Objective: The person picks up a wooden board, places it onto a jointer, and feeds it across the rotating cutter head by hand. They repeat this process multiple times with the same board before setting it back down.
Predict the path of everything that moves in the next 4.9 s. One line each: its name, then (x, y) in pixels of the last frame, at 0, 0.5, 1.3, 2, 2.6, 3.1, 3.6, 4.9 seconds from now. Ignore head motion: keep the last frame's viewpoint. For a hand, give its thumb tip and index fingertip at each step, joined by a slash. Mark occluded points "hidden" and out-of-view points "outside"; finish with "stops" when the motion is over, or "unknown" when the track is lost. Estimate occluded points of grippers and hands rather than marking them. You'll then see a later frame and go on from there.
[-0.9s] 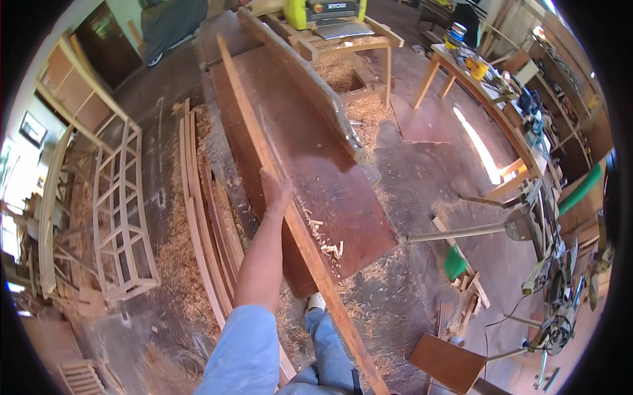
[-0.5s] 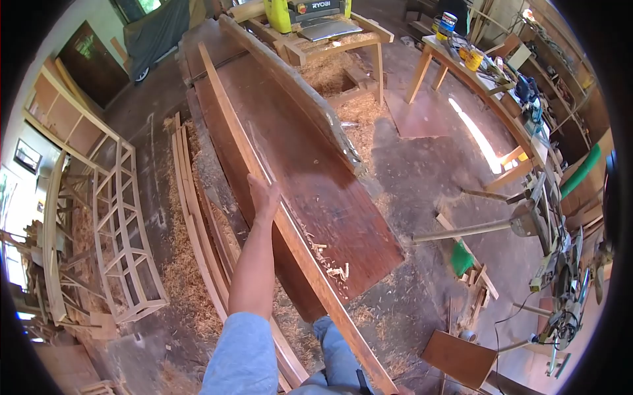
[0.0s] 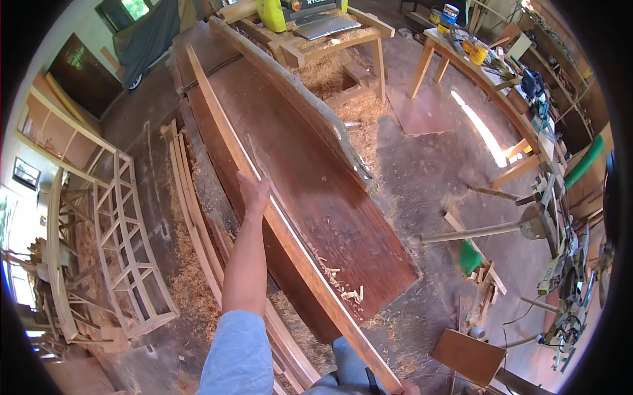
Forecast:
long narrow wooden board: (267, 204) (255, 184) (241, 154) (234, 138) (233, 135) (222, 122) (201, 116) (179, 100)
left hand: (265, 180)/(241, 172) (253, 161)/(233, 156) (241, 135)/(222, 131) (231, 112)/(216, 111) (222, 110)/(216, 116) (238, 185)/(231, 174) stops
right hand: (393, 394)/(395, 390) (382, 383)/(386, 377) (363, 364)/(370, 346) (348, 333)/(346, 320) (331, 307)/(333, 292) (300, 264)/(296, 244) (273, 227)/(270, 207) (231, 151)/(230, 138)

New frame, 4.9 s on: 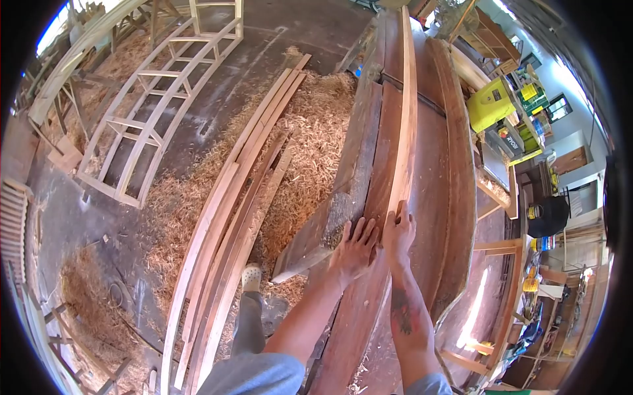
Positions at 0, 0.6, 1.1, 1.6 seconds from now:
long narrow wooden board: (409, 109) (404, 94) (409, 81) (412, 67)
left hand: (376, 250)/(376, 228) (372, 230)/(372, 213) (368, 182)/(360, 158) (369, 182)/(360, 159)
right hand: (394, 214)/(404, 202) (401, 174)/(410, 165) (403, 153)/(411, 143) (403, 134)/(408, 123)

